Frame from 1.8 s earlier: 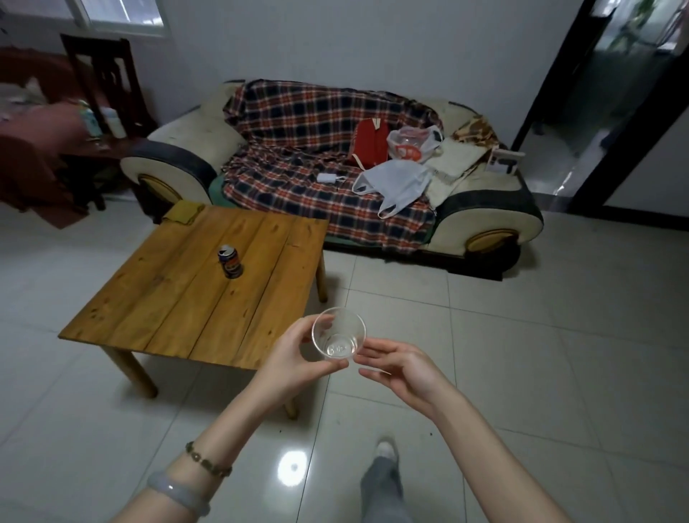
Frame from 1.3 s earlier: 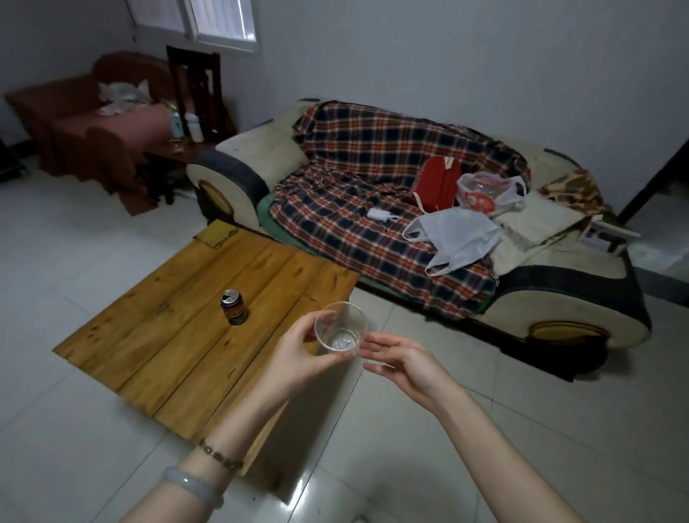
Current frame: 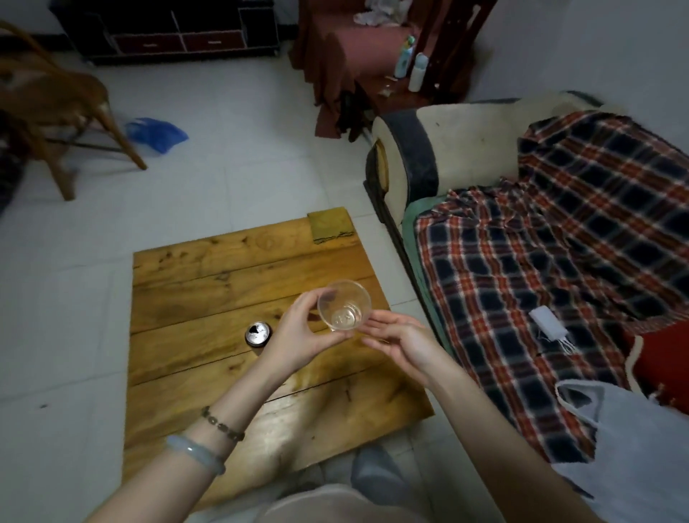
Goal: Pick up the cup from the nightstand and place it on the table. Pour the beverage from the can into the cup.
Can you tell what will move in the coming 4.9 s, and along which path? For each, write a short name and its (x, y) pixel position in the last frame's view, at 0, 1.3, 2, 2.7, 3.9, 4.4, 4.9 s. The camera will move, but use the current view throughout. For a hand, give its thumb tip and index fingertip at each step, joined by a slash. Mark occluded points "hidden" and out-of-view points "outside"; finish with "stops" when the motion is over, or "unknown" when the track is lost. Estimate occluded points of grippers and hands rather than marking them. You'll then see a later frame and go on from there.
clear plastic cup: (344, 306) (321, 325) stops
blue Pepsi can: (259, 338) (259, 338) (259, 338) (259, 338) (260, 329) (311, 282) (353, 303)
left hand: (353, 335)/(338, 291) (334, 335)/(314, 320) (322, 352)/(301, 331) (255, 361)/(237, 342) (259, 362)/(254, 339) (306, 320)/(299, 293) (347, 329)/(343, 310)
right hand: (373, 331)/(362, 313) (336, 336)/(324, 327) (344, 324)/(333, 315) (280, 342)/(266, 327) (255, 347)/(253, 319) (302, 304)/(303, 272) (347, 324)/(348, 294)

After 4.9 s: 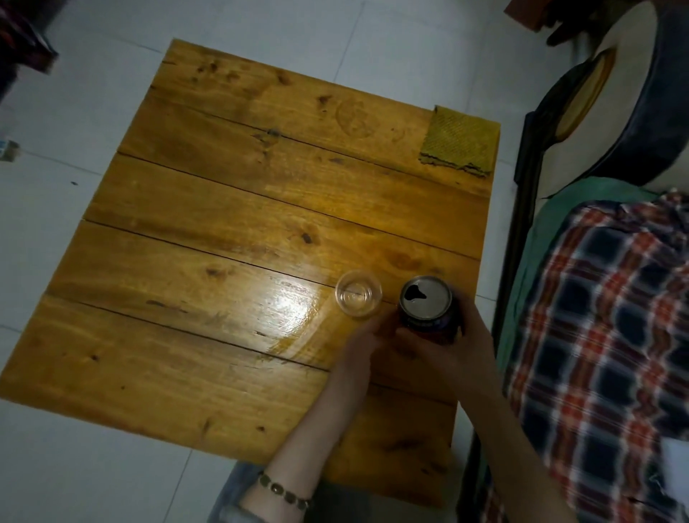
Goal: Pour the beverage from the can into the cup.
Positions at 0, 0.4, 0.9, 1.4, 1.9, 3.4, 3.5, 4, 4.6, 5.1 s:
blue Pepsi can: (428, 307) (405, 310) (399, 308) (399, 305) (403, 306) (405, 307) (404, 307) (399, 306) (396, 302) (393, 301)
left hand: (391, 338)/(403, 303) (367, 333)/(388, 318) (374, 329)/(395, 318) (379, 327)/(398, 319) (382, 328)/(402, 320) (389, 331)/(403, 321) (391, 330)/(403, 322) (377, 330)/(396, 320) stops
right hand: (395, 334)/(430, 285) (379, 330)/(409, 285) (381, 326)/(409, 287) (385, 324)/(411, 286) (390, 327)/(416, 284) (393, 330)/(416, 284) (394, 331)/(417, 284) (386, 328)/(411, 282) (387, 325)/(408, 277) (382, 325)/(404, 276)

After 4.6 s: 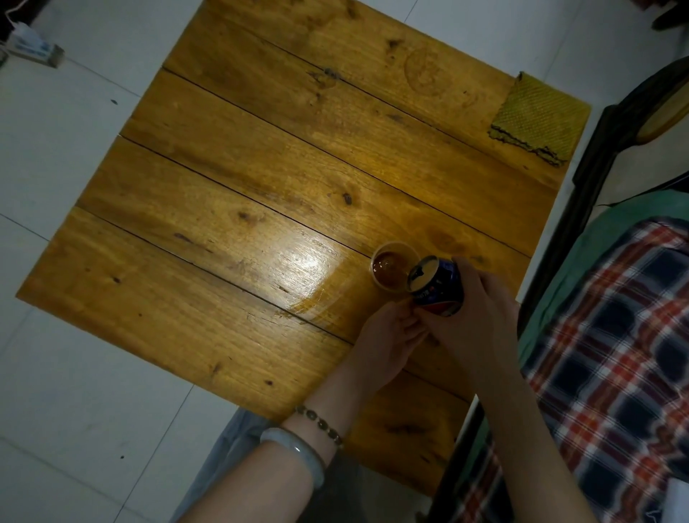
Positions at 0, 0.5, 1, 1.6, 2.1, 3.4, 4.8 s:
left hand: (413, 310)/(435, 301) (408, 307)/(432, 300) (417, 311)/(434, 301) (401, 308)/(425, 305) (404, 304)/(420, 305) (400, 311)/(424, 308) (409, 302)/(427, 290)
right hand: (421, 308)/(455, 261) (416, 306)/(451, 259) (418, 307)/(452, 259) (419, 307)/(452, 257) (418, 311)/(453, 261) (414, 308)/(450, 257) (404, 304)/(442, 251)

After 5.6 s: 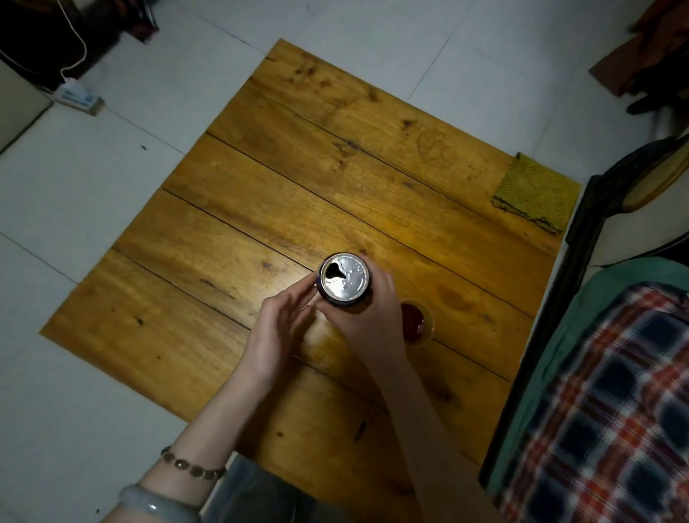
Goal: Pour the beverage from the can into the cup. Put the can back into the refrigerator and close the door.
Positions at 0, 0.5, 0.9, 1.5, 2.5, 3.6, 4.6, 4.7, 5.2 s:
blue Pepsi can: (344, 281) (339, 287) (341, 289) (333, 288) outside hidden hidden hidden hidden
left hand: (292, 294)/(324, 272) (295, 293)/(320, 277) (315, 309)/(319, 281) (345, 314)/(330, 265) outside unknown
right hand: (315, 307)/(351, 260) (318, 308)/(342, 267) (329, 323)/(351, 282) (350, 340)/(354, 287) outside unknown

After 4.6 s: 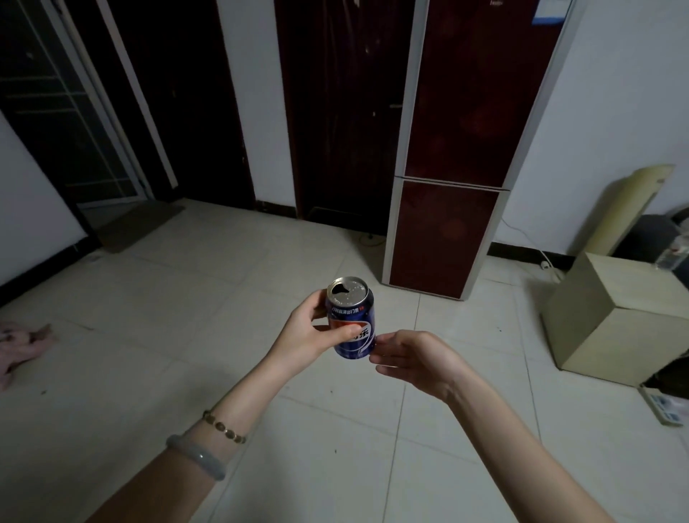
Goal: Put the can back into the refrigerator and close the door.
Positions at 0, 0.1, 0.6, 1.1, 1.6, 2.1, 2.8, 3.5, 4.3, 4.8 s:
blue Pepsi can: (351, 317) (350, 284) (347, 204) (359, 142) (377, 125) (389, 104) (379, 93) (377, 93) (394, 95) (411, 102)
dark red upper refrigerator door: (479, 84) (479, 84) (479, 84) (479, 84) (479, 84) (479, 84) (479, 84) (478, 70) (470, 82) (483, 84)
left hand: (358, 331)/(346, 297) (358, 294)/(347, 264) (352, 203)/(347, 193) (360, 144)/(360, 130) (381, 125)/(378, 118) (393, 103)/(390, 98) (382, 90)/(379, 88) (379, 88)/(378, 88) (391, 92)/(397, 90) (405, 96)/(419, 97)
right hand: (388, 348)/(373, 344) (385, 313)/(371, 310) (373, 228)/(363, 228) (371, 161)/(366, 164) (390, 144)/(385, 144) (402, 122)/(396, 122) (400, 94)/(400, 95) (409, 108)/(405, 102) (412, 112)/(412, 114) (437, 126)/(436, 114)

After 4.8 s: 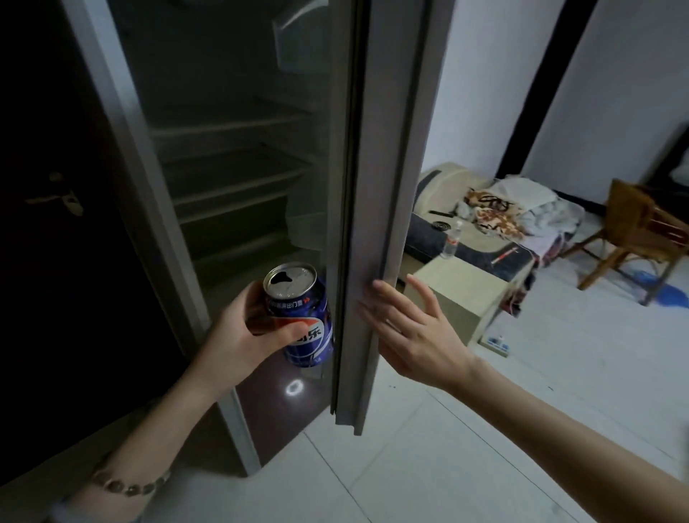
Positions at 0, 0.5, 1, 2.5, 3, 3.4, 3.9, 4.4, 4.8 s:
blue Pepsi can: (298, 314) (450, 337) (522, 257) (540, 184) (521, 170) (520, 169) (522, 147) (519, 120) (517, 135)
dark red upper refrigerator door: (371, 189) (447, 178) (466, 157) (446, 145) (443, 141) (448, 140) (487, 128) stops
left hand: (310, 336)/(295, 283) (475, 360)/(444, 304) (540, 266)/(519, 237) (556, 183)/(529, 174) (537, 171)/(513, 161) (535, 167)/(512, 158) (540, 142)/(512, 136) (538, 115)/(511, 110) (537, 131)/(509, 128)
right hand: (381, 326)/(359, 299) (503, 336)/(504, 281) (549, 288)/(572, 246) (542, 205)/(557, 176) (530, 195)/(545, 167) (532, 195)/(546, 166) (546, 164)/(530, 150) (536, 146)/(518, 141) (525, 154)/(510, 154)

